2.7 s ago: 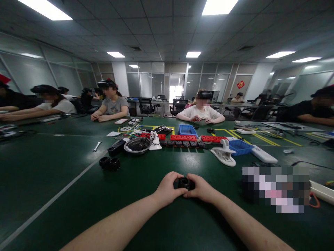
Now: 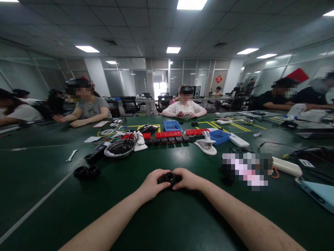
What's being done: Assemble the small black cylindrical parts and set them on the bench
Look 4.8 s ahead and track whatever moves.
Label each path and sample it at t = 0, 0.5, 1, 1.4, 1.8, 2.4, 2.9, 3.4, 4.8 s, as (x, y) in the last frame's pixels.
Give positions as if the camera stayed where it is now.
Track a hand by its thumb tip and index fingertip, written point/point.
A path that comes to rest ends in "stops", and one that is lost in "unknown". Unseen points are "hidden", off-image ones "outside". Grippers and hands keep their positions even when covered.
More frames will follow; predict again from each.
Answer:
right hand: (173, 190)/(171, 182) (167, 189)/(171, 177) (171, 187)/(172, 179) (168, 187)/(167, 174) (172, 191)/(171, 181) (173, 189)/(170, 181) (168, 188)/(169, 176) (175, 189)/(171, 182) (169, 186)/(173, 178)

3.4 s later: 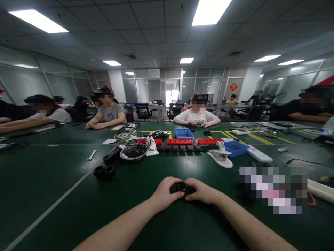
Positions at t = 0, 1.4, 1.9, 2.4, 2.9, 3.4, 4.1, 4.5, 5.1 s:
small black cylindrical assembly: (182, 188) (180, 187) (180, 186) (179, 185) stops
left hand: (183, 195)/(184, 183) (181, 195)/(179, 183) (181, 194)/(180, 182) (181, 193)/(176, 182) (180, 191)/(178, 180) (179, 190)/(178, 181) (179, 189)/(179, 178) (179, 189)/(176, 180) (179, 191)/(179, 179)
right hand: (187, 200)/(183, 192) (180, 196)/(184, 188) (184, 198)/(181, 190) (178, 196)/(183, 189) (187, 195)/(177, 180) (181, 196)/(183, 187) (182, 194)/(178, 184) (176, 194)/(181, 184) (184, 195)/(180, 189)

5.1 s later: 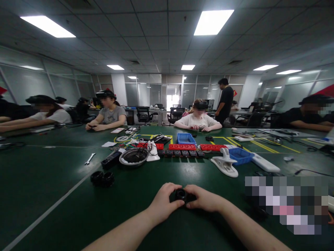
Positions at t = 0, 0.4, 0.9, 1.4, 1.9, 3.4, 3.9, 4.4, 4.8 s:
right hand: (189, 208)/(183, 200) (181, 206)/(185, 198) (188, 208)/(179, 196) (179, 208)/(183, 197) (187, 207)/(181, 196) (183, 206)/(182, 196) (183, 206)/(177, 187) (182, 206)/(184, 197) (184, 209)/(176, 188)

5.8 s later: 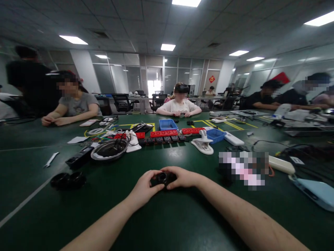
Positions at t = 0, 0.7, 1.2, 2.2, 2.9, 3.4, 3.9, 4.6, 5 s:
right hand: (168, 191)/(160, 173) (167, 192)/(165, 180) (162, 188)/(166, 177) (167, 198)/(165, 182) (164, 194)/(167, 179) (168, 193)/(163, 182) (162, 190)/(166, 179) (170, 189)/(161, 178) (167, 191)/(164, 180)

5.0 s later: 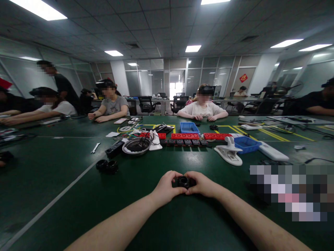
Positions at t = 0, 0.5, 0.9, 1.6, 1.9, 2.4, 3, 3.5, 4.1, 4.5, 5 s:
left hand: (186, 191)/(183, 178) (185, 189)/(184, 177) (185, 189)/(183, 178) (184, 190)/(184, 177) (185, 189)/(182, 177) (184, 189)/(182, 171) (185, 186)/(182, 177) (183, 186)/(184, 175) (184, 183)/(182, 175) (183, 188)/(185, 176) (183, 188)/(181, 176)
right hand: (186, 194)/(184, 183) (186, 197)/(179, 179) (183, 196)/(186, 183) (187, 193)/(183, 184) (183, 194)/(187, 183) (184, 195)/(181, 169) (185, 192)/(186, 183) (189, 194)/(183, 181) (180, 189)/(186, 180) (189, 192)/(183, 182) (181, 191)/(187, 183)

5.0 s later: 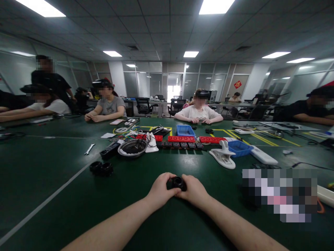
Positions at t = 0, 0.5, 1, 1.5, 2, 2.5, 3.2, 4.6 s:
right hand: (176, 193)/(182, 186) (183, 198)/(181, 189) (177, 195)/(179, 184) (183, 194)/(179, 187) (176, 189)/(181, 185) (184, 201)/(180, 191) (181, 199)/(176, 183) (179, 201)/(182, 188)

